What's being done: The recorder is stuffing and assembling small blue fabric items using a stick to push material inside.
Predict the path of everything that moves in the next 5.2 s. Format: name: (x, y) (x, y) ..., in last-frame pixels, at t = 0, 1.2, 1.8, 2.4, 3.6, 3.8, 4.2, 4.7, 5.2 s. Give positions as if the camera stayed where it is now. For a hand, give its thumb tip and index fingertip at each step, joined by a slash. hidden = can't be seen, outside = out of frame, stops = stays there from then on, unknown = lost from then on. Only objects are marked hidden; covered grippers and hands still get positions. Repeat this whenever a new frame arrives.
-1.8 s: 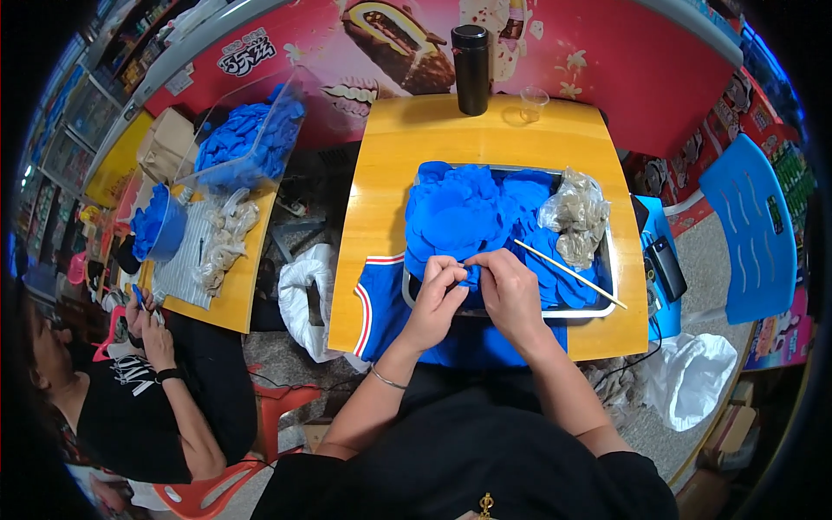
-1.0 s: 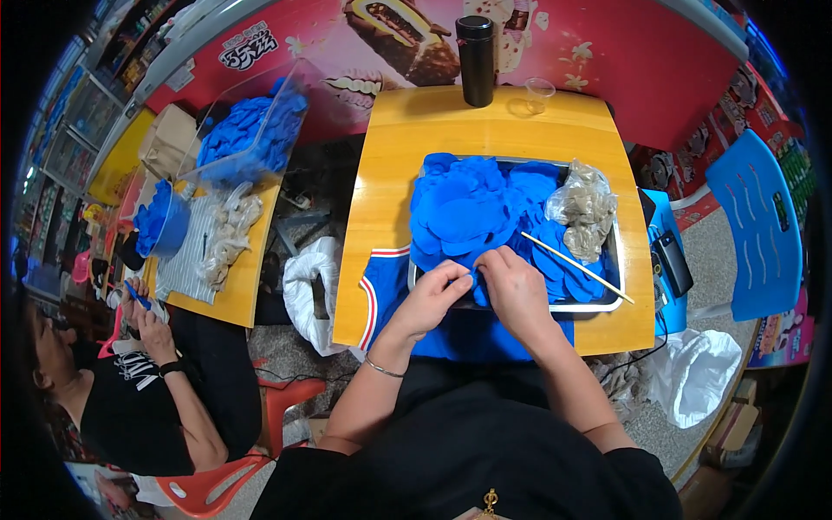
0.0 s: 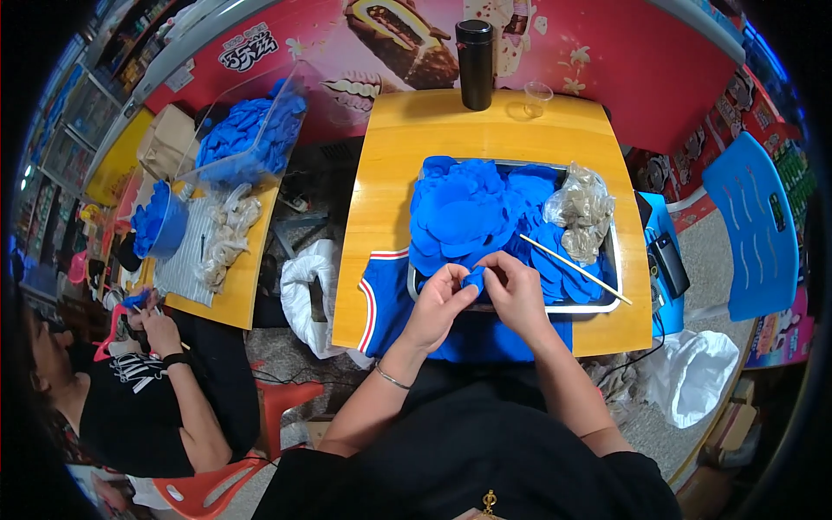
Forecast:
small blue fabric piece: (474, 279) (484, 281) (482, 274) (482, 265) (467, 265) (475, 266) (489, 275) (485, 295) (486, 275)
left hand: (478, 286)/(475, 277) (478, 277)/(480, 278) (483, 276)/(480, 264) (483, 278)/(482, 262) (482, 252)/(465, 256) (488, 256)/(475, 259) (495, 276)/(493, 270) (473, 295)/(492, 290) (484, 275)/(491, 277)
right hand: (491, 269)/(488, 262) (500, 263)/(500, 258) (499, 257)/(499, 251) (501, 244)/(500, 239) (495, 245)/(496, 239) (500, 246)/(501, 240) (505, 254)/(506, 248) (499, 269)/(500, 266) (502, 283)/(509, 272)

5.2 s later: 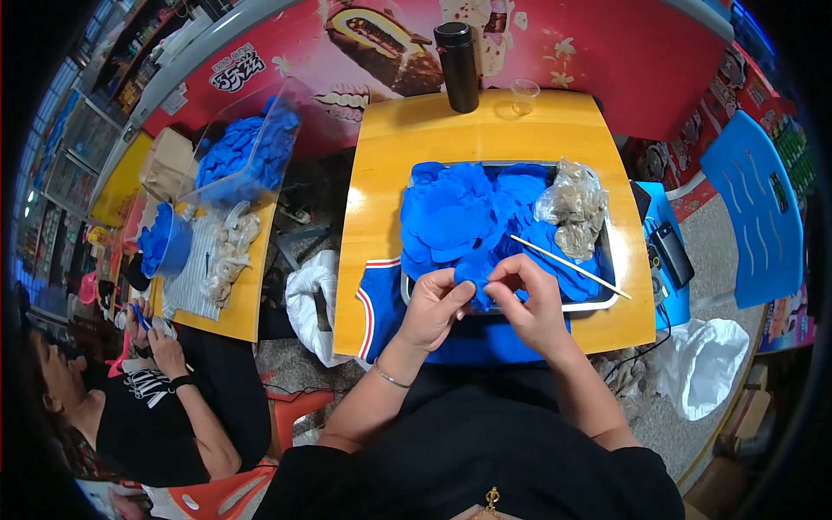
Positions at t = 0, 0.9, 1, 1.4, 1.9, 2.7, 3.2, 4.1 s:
small blue fabric piece: (474, 279) (474, 293) (473, 291) (469, 298) (480, 290) (491, 276) (467, 276) (477, 291)
left hand: (473, 280)/(480, 281) (460, 284)/(484, 279) (455, 281)/(479, 276) (448, 288)/(477, 288) (461, 286)/(485, 287) (469, 291)/(486, 280) (518, 322)/(497, 278) (470, 275)/(476, 266)
right hand: (490, 287)/(497, 275) (490, 272)/(504, 265) (489, 271)/(502, 264) (484, 278)/(497, 267) (491, 267)/(500, 258) (492, 282)/(500, 252) (489, 275)/(488, 258) (501, 285)/(503, 276)

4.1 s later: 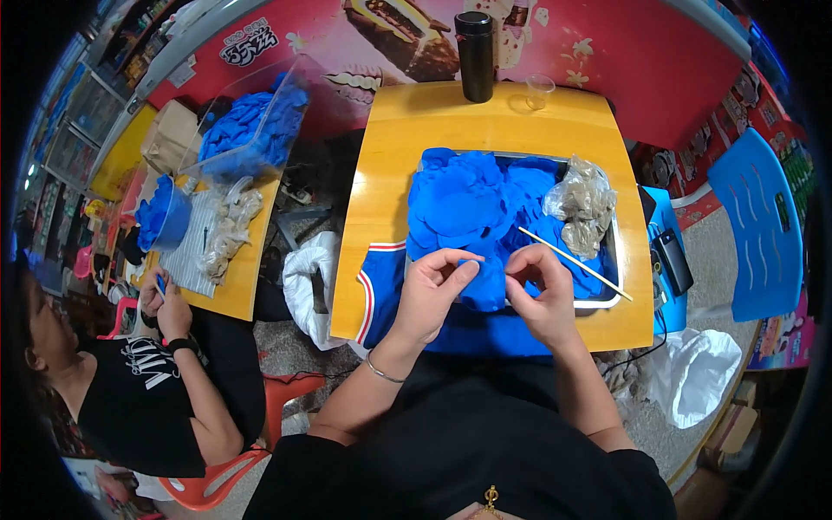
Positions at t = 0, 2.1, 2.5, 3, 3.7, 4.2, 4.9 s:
small blue fabric piece: (485, 281) (491, 268) (493, 265) (479, 264) (453, 273) (464, 285) (472, 310)
thin wooden stick: (576, 263) (576, 263) (576, 263) (576, 263) (542, 264) (539, 273) (516, 315)
left hand: (479, 263)/(485, 256) (482, 276)/(483, 265) (470, 276)/(475, 269) (452, 261)/(454, 250) (425, 256)/(432, 244) (437, 260)/(441, 260) (471, 267)/(479, 280)
right hand: (510, 276)/(512, 268) (514, 255)/(513, 302) (510, 259)/(514, 293) (536, 256)/(523, 252) (569, 263)/(554, 241) (547, 269)/(531, 255) (521, 314)/(508, 304)

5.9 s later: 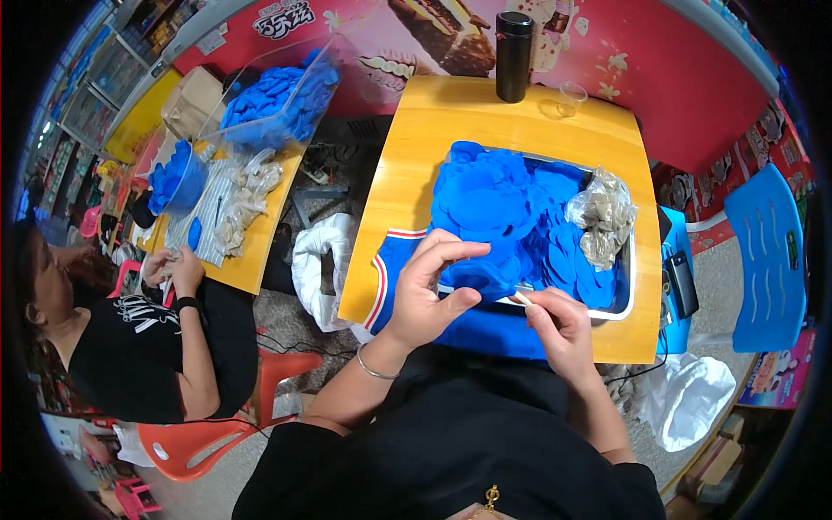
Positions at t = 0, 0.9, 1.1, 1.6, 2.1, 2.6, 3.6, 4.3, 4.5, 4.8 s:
small blue fabric piece: (481, 277) (476, 293) (474, 293) (480, 289) (469, 285) (470, 293) (465, 292) (468, 291) (465, 296) (459, 293)
thin wooden stick: (523, 299) (511, 301) (523, 291) (514, 310) (506, 299) (495, 314) (496, 316) (495, 308) (496, 305) (495, 297)
left hand: (486, 275)/(492, 254) (459, 258)/(486, 259) (474, 248)/(495, 261) (486, 239)/(508, 247) (467, 259)/(478, 246) (469, 263)/(475, 250) (451, 278)/(474, 254) (456, 277)/(487, 257) (452, 280)/(483, 266) (448, 276)/(480, 266)
right hand: (529, 307)/(517, 295) (522, 309)/(511, 296) (537, 295)/(531, 279) (522, 315)/(512, 308) (516, 309)/(501, 304) (505, 314)/(485, 316) (507, 320)/(485, 318) (502, 313)/(490, 309) (505, 306)/(497, 302) (506, 308)/(498, 300)

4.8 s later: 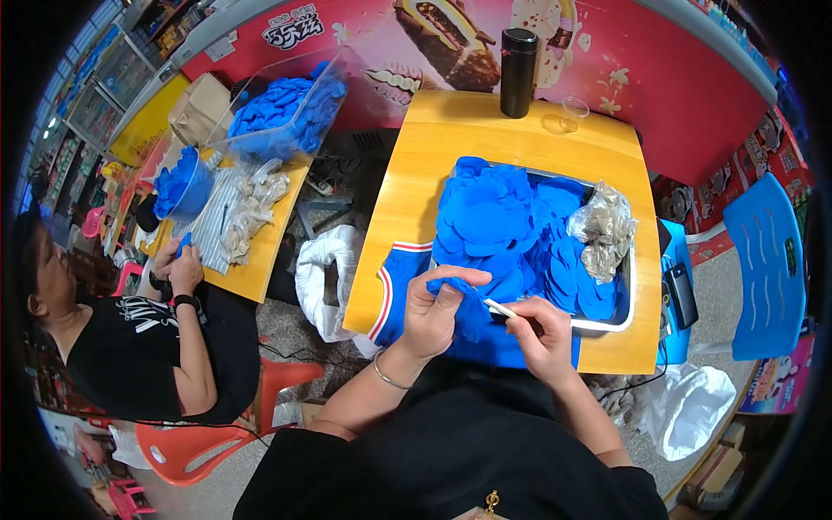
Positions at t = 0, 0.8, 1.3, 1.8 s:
small blue fabric piece: (465, 304) (471, 290) (472, 304) (477, 319)
left hand: (456, 287)/(486, 278) (461, 274)/(486, 253) (455, 276)/(477, 262) (450, 292)/(494, 284)

